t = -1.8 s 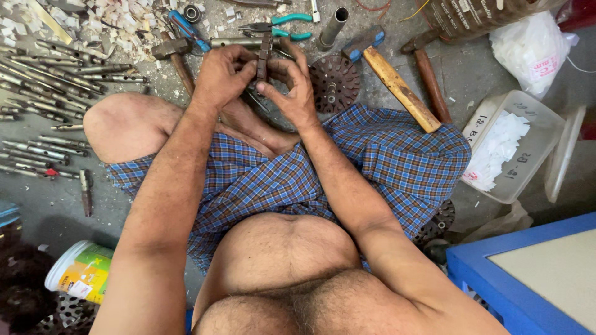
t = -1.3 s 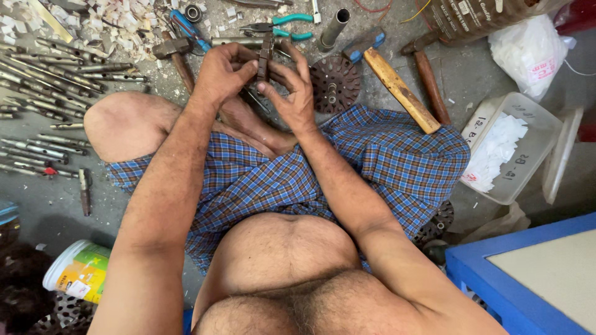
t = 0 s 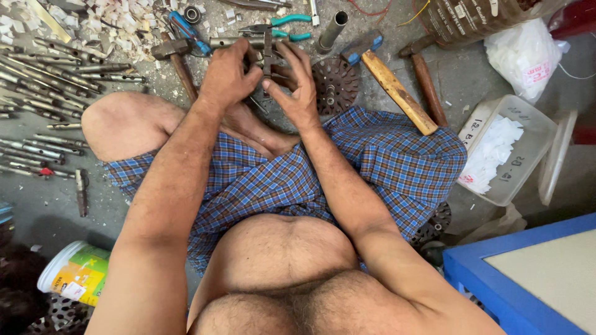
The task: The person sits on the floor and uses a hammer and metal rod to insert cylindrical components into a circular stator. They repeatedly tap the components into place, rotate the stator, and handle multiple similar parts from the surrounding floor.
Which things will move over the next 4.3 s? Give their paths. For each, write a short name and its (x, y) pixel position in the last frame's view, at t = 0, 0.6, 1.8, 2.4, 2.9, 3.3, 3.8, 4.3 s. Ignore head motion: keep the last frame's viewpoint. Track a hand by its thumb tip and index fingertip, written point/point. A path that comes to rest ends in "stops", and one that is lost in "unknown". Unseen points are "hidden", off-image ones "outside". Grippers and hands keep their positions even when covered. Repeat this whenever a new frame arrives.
dark round slotted stator: (267, 60) (264, 64) (270, 71) (273, 71) (270, 75) (268, 62) stops
left hand: (256, 66)/(249, 55) (256, 59)/(256, 48) (265, 70)/(263, 55) (267, 75)/(268, 59) (259, 68)/(253, 61) (254, 64)/(256, 47) (257, 63)/(261, 49) (257, 64)/(257, 54)
right hand: (263, 85)/(278, 48) (263, 88)/(270, 54) (277, 73)/(277, 63) (282, 71)/(286, 65) (277, 74)/(279, 61) (269, 78)/(276, 59) (274, 66)/(276, 57) (270, 78)/(271, 57)

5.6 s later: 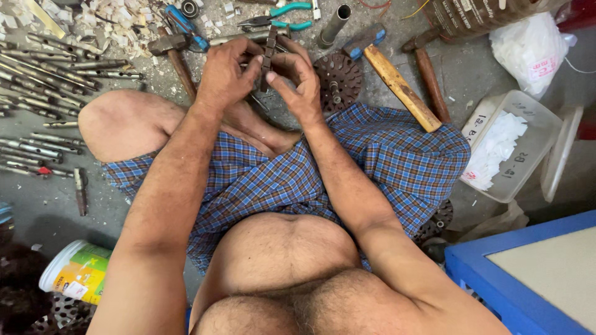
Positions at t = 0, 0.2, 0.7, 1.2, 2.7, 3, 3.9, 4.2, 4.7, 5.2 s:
dark round slotted stator: (267, 58) (270, 57) (267, 60) (268, 68) (266, 66) (269, 69) (266, 71) (268, 74) (265, 64) (264, 64)
left hand: (259, 59)/(256, 52) (247, 47)/(245, 43) (259, 57)/(260, 44) (253, 56)/(255, 39) (259, 63)/(257, 54) (254, 56)/(258, 43) (255, 54)/(250, 51) (249, 59)/(254, 43) (259, 60)/(261, 43) (252, 56)/(251, 43)
right hand: (270, 77)/(276, 58) (266, 79)/(284, 44) (268, 73)/(273, 49) (278, 65)/(278, 56) (270, 74)/(274, 60) (278, 65)/(277, 52) (270, 73)/(277, 59) (275, 67)/(276, 59) (271, 75)/(272, 59) (268, 74)/(276, 53)

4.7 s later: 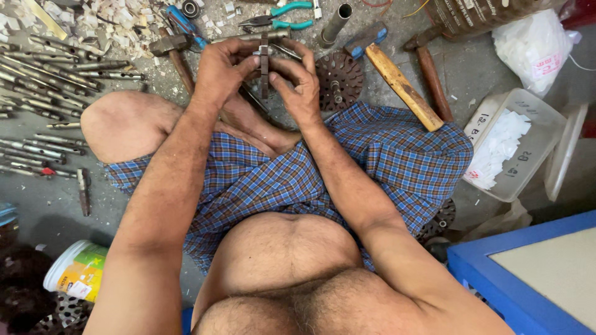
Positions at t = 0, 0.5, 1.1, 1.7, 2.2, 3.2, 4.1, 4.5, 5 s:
dark round slotted stator: (264, 65) (263, 65) (262, 65) (259, 67) (254, 69) (257, 71) (258, 67) (268, 62) (246, 45)
left hand: (258, 61)/(259, 44) (251, 57)/(250, 45) (254, 48)/(251, 46) (249, 56)/(256, 41) (250, 50)/(247, 45) (254, 53)/(253, 47) (246, 51)/(239, 53) (252, 42)/(244, 41) (223, 14)/(231, 20)
right hand: (270, 76)/(271, 60) (267, 74)/(274, 54) (265, 76)/(269, 50) (261, 80)/(268, 51) (255, 85)/(260, 57) (257, 88)/(268, 55) (256, 83)/(263, 60) (265, 72)/(291, 37) (233, 91)/outside

